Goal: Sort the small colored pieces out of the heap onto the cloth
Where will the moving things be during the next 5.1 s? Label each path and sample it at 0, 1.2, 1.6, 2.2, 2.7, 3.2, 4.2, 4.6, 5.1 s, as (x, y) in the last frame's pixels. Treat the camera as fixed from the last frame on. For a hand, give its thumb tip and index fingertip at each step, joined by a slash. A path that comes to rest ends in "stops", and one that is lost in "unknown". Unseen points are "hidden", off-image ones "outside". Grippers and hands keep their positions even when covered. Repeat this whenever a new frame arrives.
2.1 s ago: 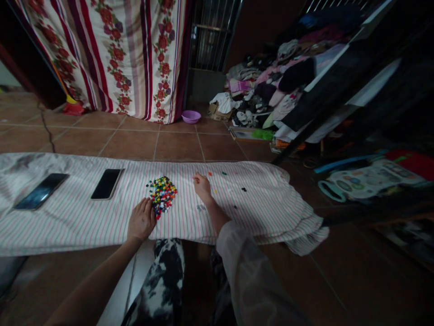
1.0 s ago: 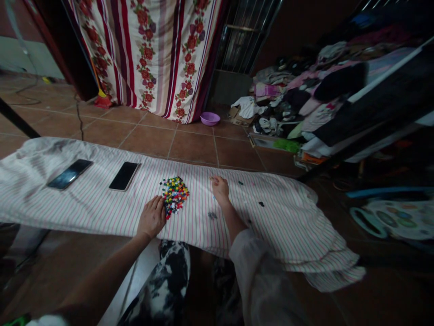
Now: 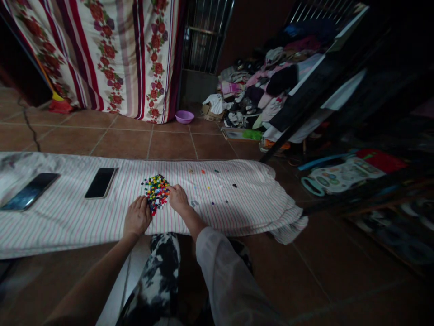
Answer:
small red piece: hidden hidden (165, 186) (200, 189) (239, 201) stops
right hand: (171, 193)/(166, 188) (163, 188)/(163, 187) (166, 187)/(165, 185) (201, 191)/(198, 187) (241, 203)/(237, 200) (239, 203)/(236, 202) (243, 206)/(239, 200) (226, 213)/(223, 207) (198, 215)/(193, 211)

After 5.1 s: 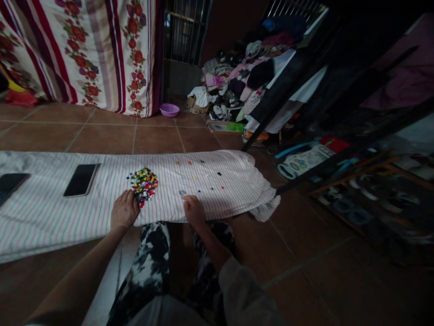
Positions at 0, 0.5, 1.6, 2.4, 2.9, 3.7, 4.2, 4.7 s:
small gray piece: hidden hidden hidden (157, 189) (158, 191) (198, 193) (208, 192) (216, 190)
right hand: (187, 202)/(182, 199) (153, 194)/(148, 188) (157, 191)/(152, 187) (159, 192)/(156, 188) (160, 194)/(156, 191) (198, 196)/(196, 192) (209, 194)/(207, 191) (218, 193)/(215, 190)

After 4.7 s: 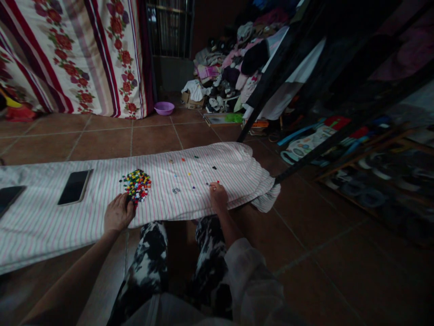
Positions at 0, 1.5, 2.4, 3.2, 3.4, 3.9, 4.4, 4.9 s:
small gray piece: hidden hidden hidden (153, 199) (161, 196) (189, 191) (205, 187) (206, 185)
right hand: (213, 188)/(210, 185) (161, 199)/(157, 198) (139, 202)/(138, 200) (156, 201)/(152, 199) (164, 199)/(161, 197) (192, 194)/(188, 191) (207, 189)/(205, 186) (208, 188)/(207, 183)

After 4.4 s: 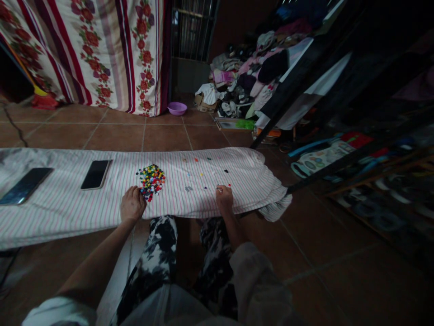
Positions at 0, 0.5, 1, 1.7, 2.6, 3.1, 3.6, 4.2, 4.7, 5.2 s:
small white piece: hidden hidden hidden hidden hidden hidden hidden (163, 191) (178, 184) (201, 175)
right hand: (219, 191)/(217, 188) (220, 190)/(219, 185) (220, 188)/(217, 184) (218, 186)/(215, 184) (172, 192)/(169, 191) (156, 197)/(155, 194) (160, 196)/(157, 196) (166, 194)/(163, 194) (182, 188)/(176, 187) (203, 179)/(199, 177)

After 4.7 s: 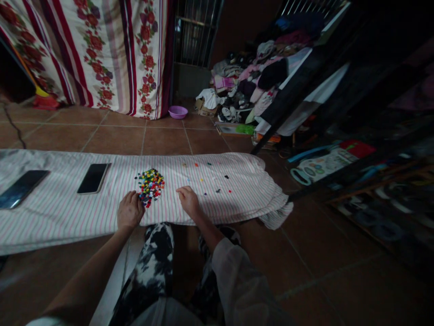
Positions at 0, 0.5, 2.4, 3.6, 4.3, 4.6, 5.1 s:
small white piece: (178, 190) (201, 181) (213, 177) stops
right hand: (181, 194)/(176, 192) (203, 185)/(199, 182) (214, 179)/(212, 176) (172, 188)/(167, 188) (160, 199)/(157, 197) stops

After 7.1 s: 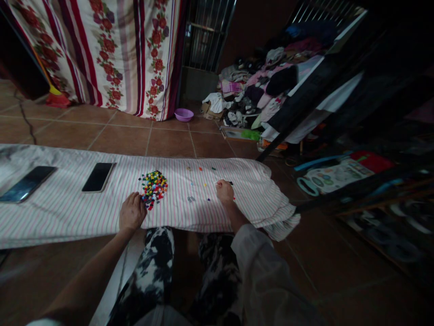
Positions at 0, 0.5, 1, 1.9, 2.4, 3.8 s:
right hand: (219, 186)/(217, 185) (218, 186)/(216, 182) (218, 185)/(215, 182) (203, 184)/(201, 181) (162, 198)/(158, 196) (155, 197)/(152, 196)

